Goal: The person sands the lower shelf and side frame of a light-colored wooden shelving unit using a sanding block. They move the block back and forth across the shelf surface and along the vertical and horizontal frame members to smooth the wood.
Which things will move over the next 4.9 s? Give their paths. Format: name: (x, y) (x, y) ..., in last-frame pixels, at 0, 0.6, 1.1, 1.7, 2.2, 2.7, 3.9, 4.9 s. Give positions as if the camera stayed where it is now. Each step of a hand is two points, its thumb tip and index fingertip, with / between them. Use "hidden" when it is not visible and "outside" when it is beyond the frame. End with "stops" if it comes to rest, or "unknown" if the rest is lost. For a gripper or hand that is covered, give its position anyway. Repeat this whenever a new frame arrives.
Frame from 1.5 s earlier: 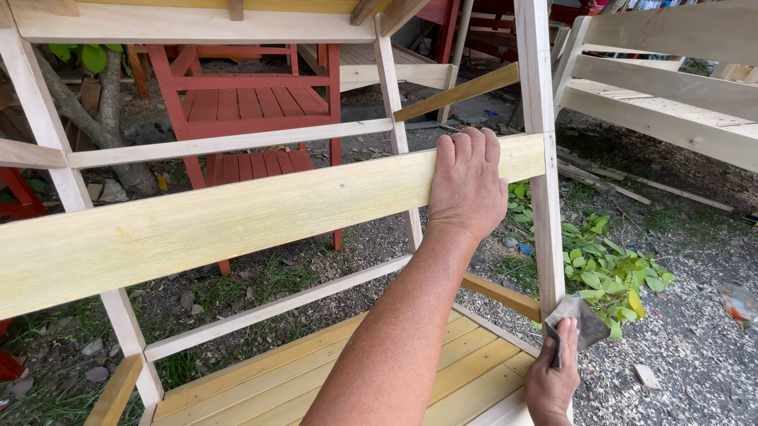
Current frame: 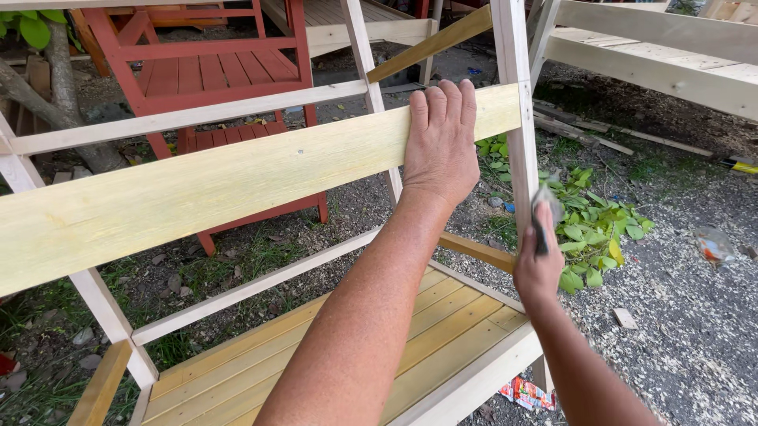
gray sandpaper sheet: (546, 215) (539, 124) (538, 89) (504, 80) (491, 76) (431, 69) (396, 99) (238, 131)
left hand: (459, 134)/(458, 77) (458, 134)/(458, 77) (463, 132)/(460, 78) (437, 132)/(429, 67) (424, 127)/(415, 89) (378, 129)/(373, 94) (261, 170)/(243, 84) (159, 176)/(113, 131)
right hand: (532, 230)/(544, 206) (520, 145)/(534, 116) (505, 112)/(516, 81) (476, 122)/(478, 86) (463, 123)/(464, 85) (409, 130)/(410, 78) (378, 157)/(366, 103) (232, 202)/(189, 143)

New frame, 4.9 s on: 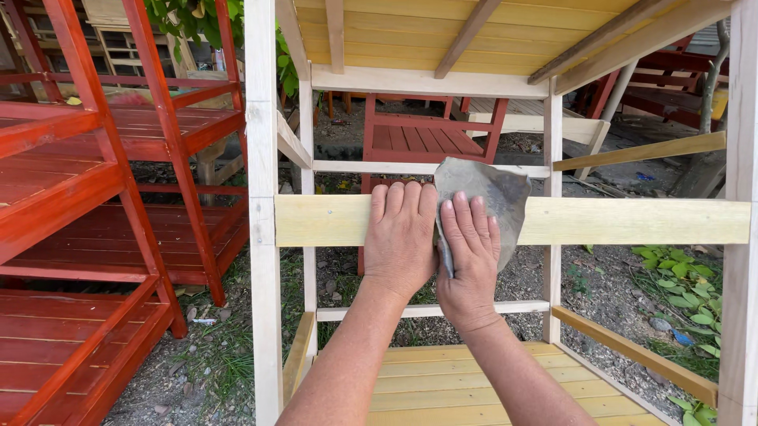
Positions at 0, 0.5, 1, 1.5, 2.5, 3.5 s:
gray sandpaper sheet: (481, 207) (587, 199) (640, 208) (673, 203) (634, 200) (436, 183)
left hand: (431, 223)/(429, 195) (443, 231)/(429, 194) (447, 233)/(430, 198) (442, 237)/(428, 191) (440, 238)/(430, 192) (405, 222)/(394, 192)
right hand: (456, 248)/(454, 208) (535, 214)/(543, 184) (588, 213)/(602, 179) (630, 218)/(635, 189) (583, 212)/(596, 182) (413, 214)/(404, 184)

